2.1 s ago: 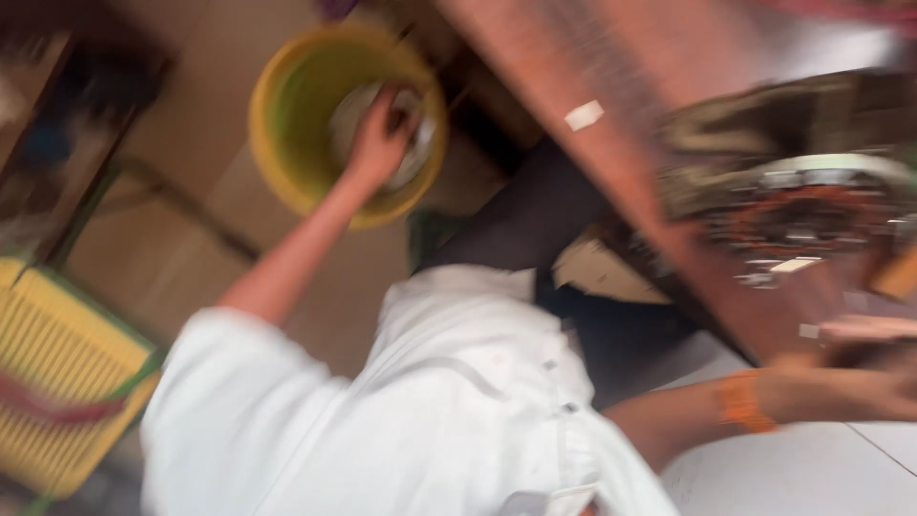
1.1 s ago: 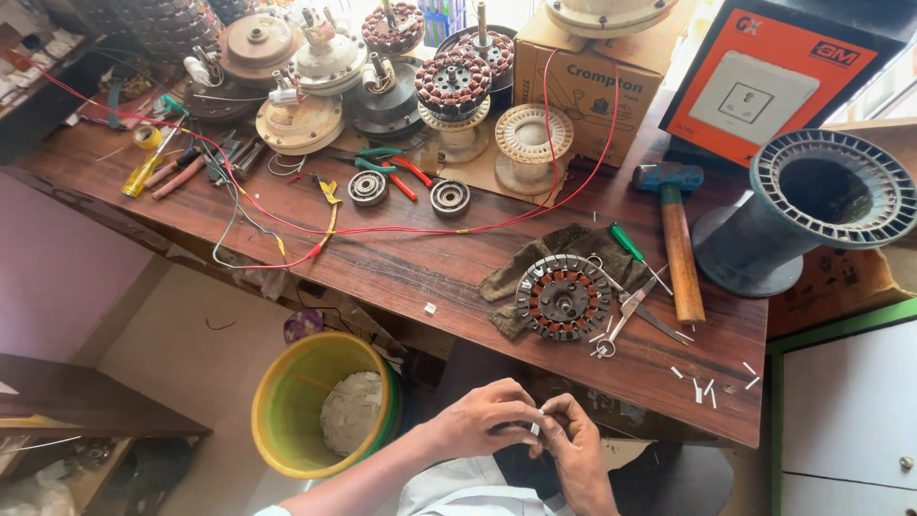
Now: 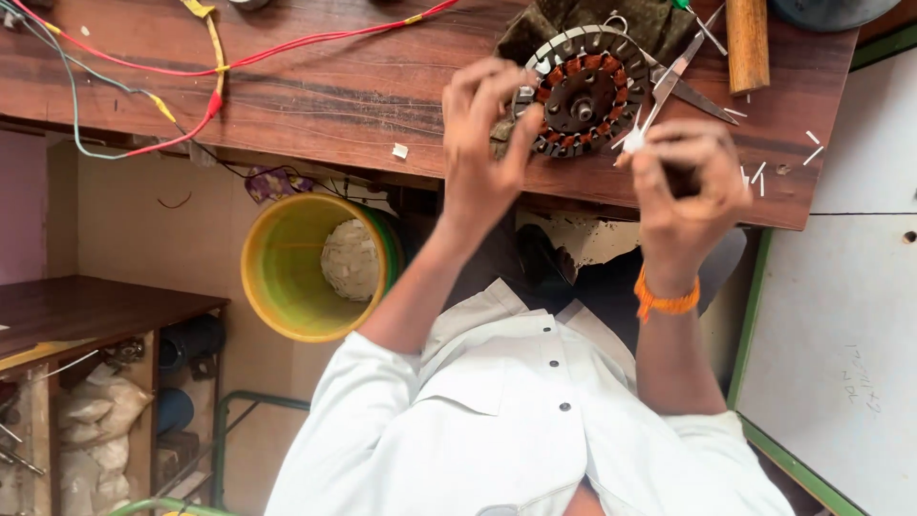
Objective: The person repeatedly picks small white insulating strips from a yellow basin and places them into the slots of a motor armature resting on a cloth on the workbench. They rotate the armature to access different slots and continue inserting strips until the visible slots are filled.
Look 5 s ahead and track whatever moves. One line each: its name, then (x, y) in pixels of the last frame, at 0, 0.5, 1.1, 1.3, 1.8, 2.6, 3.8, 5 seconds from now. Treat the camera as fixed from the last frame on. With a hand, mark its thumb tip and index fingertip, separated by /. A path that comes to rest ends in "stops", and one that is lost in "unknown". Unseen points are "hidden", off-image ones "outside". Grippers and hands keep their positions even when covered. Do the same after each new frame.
motor armature with copper windings: (579, 95) (571, 101) (591, 90) (598, 85) (580, 94) (561, 76) stops
white insulating strip: (633, 142) (571, 65) (590, 60) (598, 48) hidden hidden hidden hidden
left hand: (542, 114)/(532, 83) (557, 103)/(549, 62) (586, 77)/(564, 38) (605, 56)/(573, 33) (566, 111)/(544, 74) (398, 216)/(395, 213) (385, 240)/(387, 255) (349, 51)/(346, 41)
right hand: (642, 144)/(644, 154) (585, 57)/(587, 60) (625, 88)/(640, 66) (612, 132)/(644, 80) (547, 161)/(594, 32) (585, 160)/(633, 11) (637, 113)/(634, 105) (625, 118)/(623, 118)

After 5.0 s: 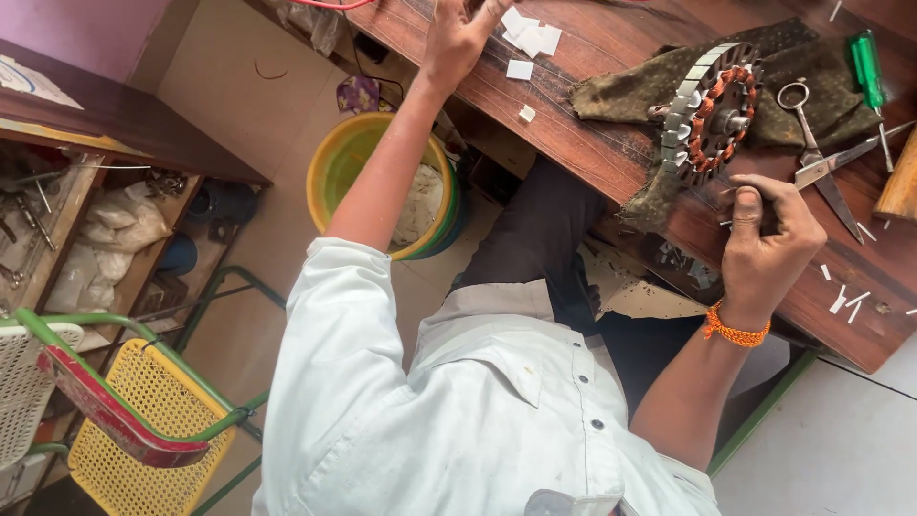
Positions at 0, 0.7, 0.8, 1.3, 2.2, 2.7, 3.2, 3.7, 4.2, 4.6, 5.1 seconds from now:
motor armature with copper windings: (711, 112) (711, 112) (711, 112) (711, 112) (711, 112) (711, 112) (696, 120) (703, 119) (691, 120) (708, 119) (704, 118)
white insulating strip: hidden (572, 101) (572, 119) (604, 238) (599, 246) (716, 200) (706, 96) (704, 103) (682, 109) (703, 97) (683, 102)
left hand: outside (563, 162)/(564, 110) (552, 173)/(563, 130) (592, 241)/(596, 183) (604, 252)/(579, 249) (651, 166)/(644, 139) (678, 162)/(681, 78) (678, 167)/(684, 77) (673, 168)/(672, 81) (670, 170)/(678, 78) (667, 166)/(677, 74)
right hand: (743, 184)/(738, 185) (740, 189)/(733, 190) (740, 189)/(734, 189) (608, 250)/(615, 233) (602, 268)/(611, 255) (725, 203)/(725, 212) (723, 97)/(728, 92) (724, 96)/(725, 96) (683, 101)/(695, 99) (705, 101)/(725, 93) (691, 102)/(700, 96)

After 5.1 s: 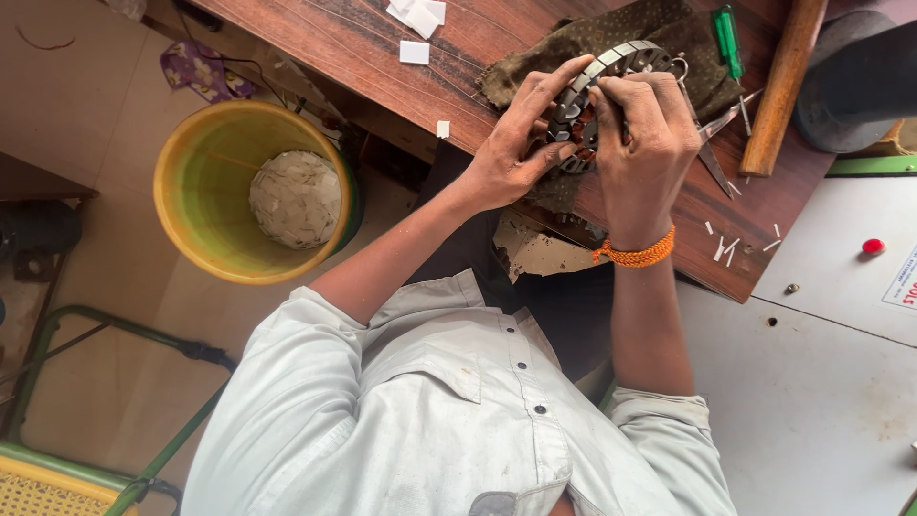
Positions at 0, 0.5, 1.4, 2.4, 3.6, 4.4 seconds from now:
white insulating strip: (414, 53) (414, 53) (436, 60) (548, 243) (692, 146) (661, 115)
left hand: (576, 150)/(581, 60) (583, 141)/(575, 69) (424, 72)/(422, 70) (544, 268)/(569, 242) (576, 131)/(591, 75) (582, 113)/(578, 70)
right hand: (596, 88)/(605, 83) (617, 83)/(620, 78) (641, 169)/(639, 167) (558, 238)/(553, 226) (684, 164)/(690, 169) (670, 116)/(671, 121)

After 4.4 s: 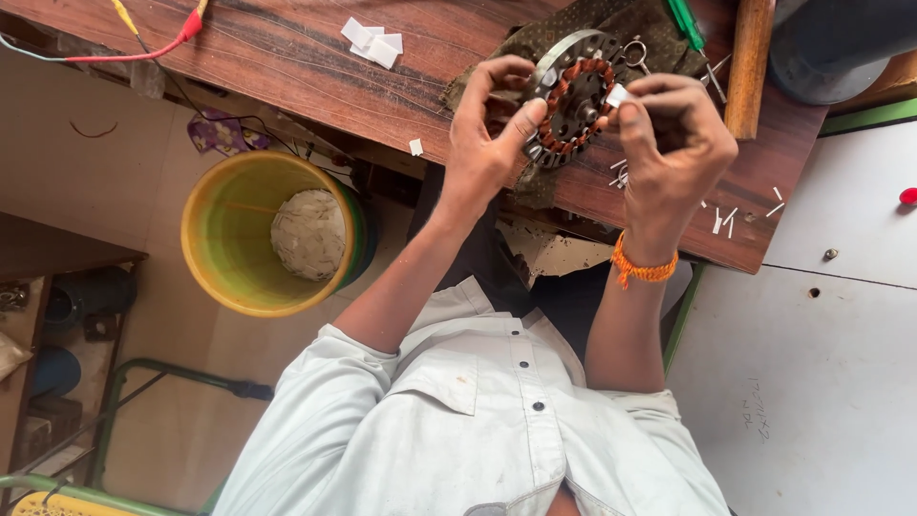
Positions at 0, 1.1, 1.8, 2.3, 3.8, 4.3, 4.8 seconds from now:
motor armature with copper windings: (570, 97) (551, 106) (564, 106) (561, 111) (577, 90) (588, 88) (588, 88)
white insulating strip: hidden hidden hidden hidden hidden (468, 156) (510, 250)
left hand: (544, 107)/(533, 68) (538, 115)/(532, 63) (548, 74)/(529, 54) (543, 78)/(524, 58) (364, 26)/(329, 10) (458, 161)/(448, 113) (521, 256)/(509, 229)
right hand: (626, 95)/(630, 100) (531, 96)/(551, 78) (540, 162)/(587, 81) (512, 175)/(581, 66) (544, 160)/(599, 58) (525, 194)/(519, 173) (516, 228)/(517, 224)

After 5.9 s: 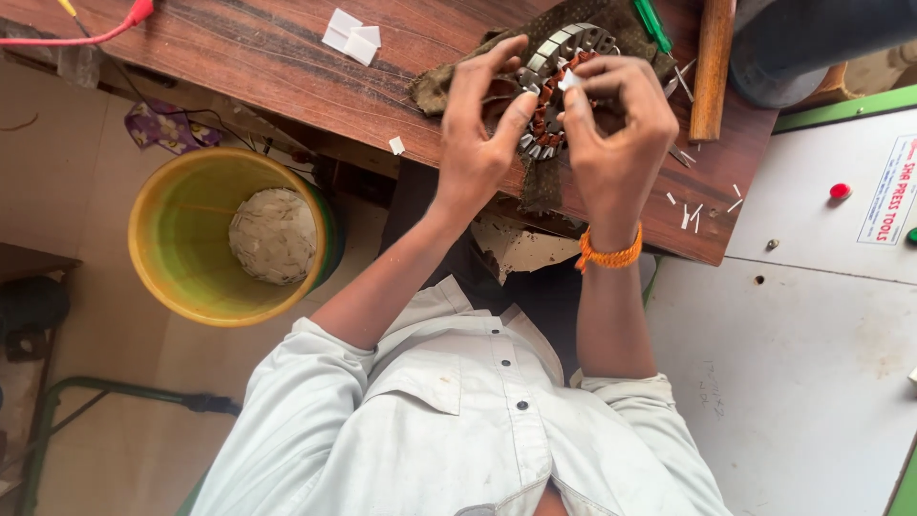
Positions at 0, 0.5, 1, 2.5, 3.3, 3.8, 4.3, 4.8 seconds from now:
white insulating strip: (567, 80) (548, 71) hidden hidden hidden hidden hidden hidden
white insulating strip: hidden hidden hidden (503, 194) (521, 232) (562, 183) (566, 45) (561, 50)
left hand: (528, 105)/(520, 51) (536, 109)/(534, 43) (549, 72)/(533, 49) (489, 193)/(493, 188) (528, 246)/(505, 231) (547, 193)/(534, 183) (535, 78)/(541, 29) (535, 88)/(539, 38)
right hand: (575, 88)/(578, 94) (552, 60)/(562, 62) (591, 130)/(588, 115) (510, 197)/(508, 183) (529, 229)/(536, 220) (570, 188)/(571, 189) (579, 36)/(587, 42) (561, 43)/(570, 40)

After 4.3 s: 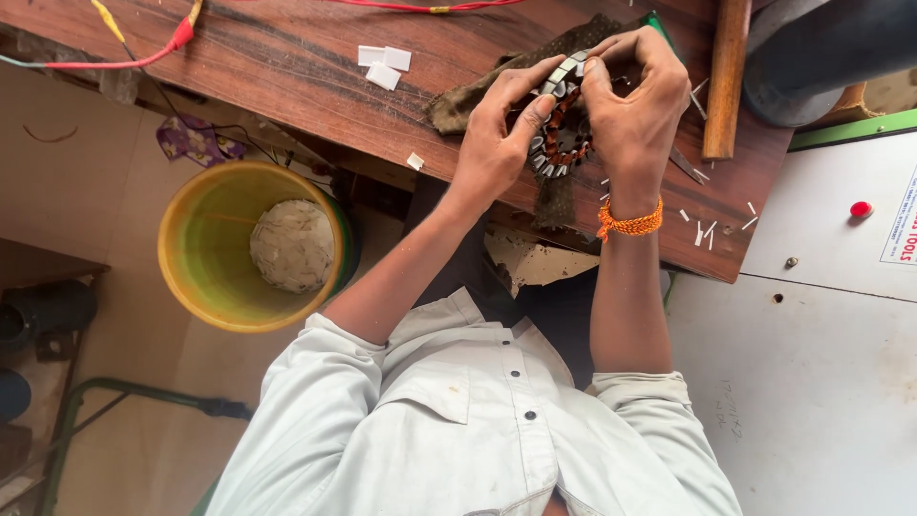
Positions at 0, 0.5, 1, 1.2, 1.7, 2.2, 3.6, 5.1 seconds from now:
white insulating strip: (582, 67) (577, 72) (572, 76) (562, 81) (537, 91) (531, 107) hidden hidden
white insulating strip: hidden hidden hidden hidden hidden hidden (442, 25) (535, 248)
left hand: (551, 99)/(557, 53) (551, 108)/(556, 61) (581, 84)/(562, 54) (564, 79)/(553, 58) (532, 94)/(523, 83) (526, 124)/(519, 108) (435, 31)/(440, 13) (547, 256)/(520, 255)
right hand: (594, 59)/(602, 65) (577, 66)/(585, 64) (605, 137)/(608, 124) (612, 151)/(614, 138) (579, 154)/(581, 145) (506, 189)/(588, 89) (621, 178)/(640, 142) (536, 252)/(545, 250)

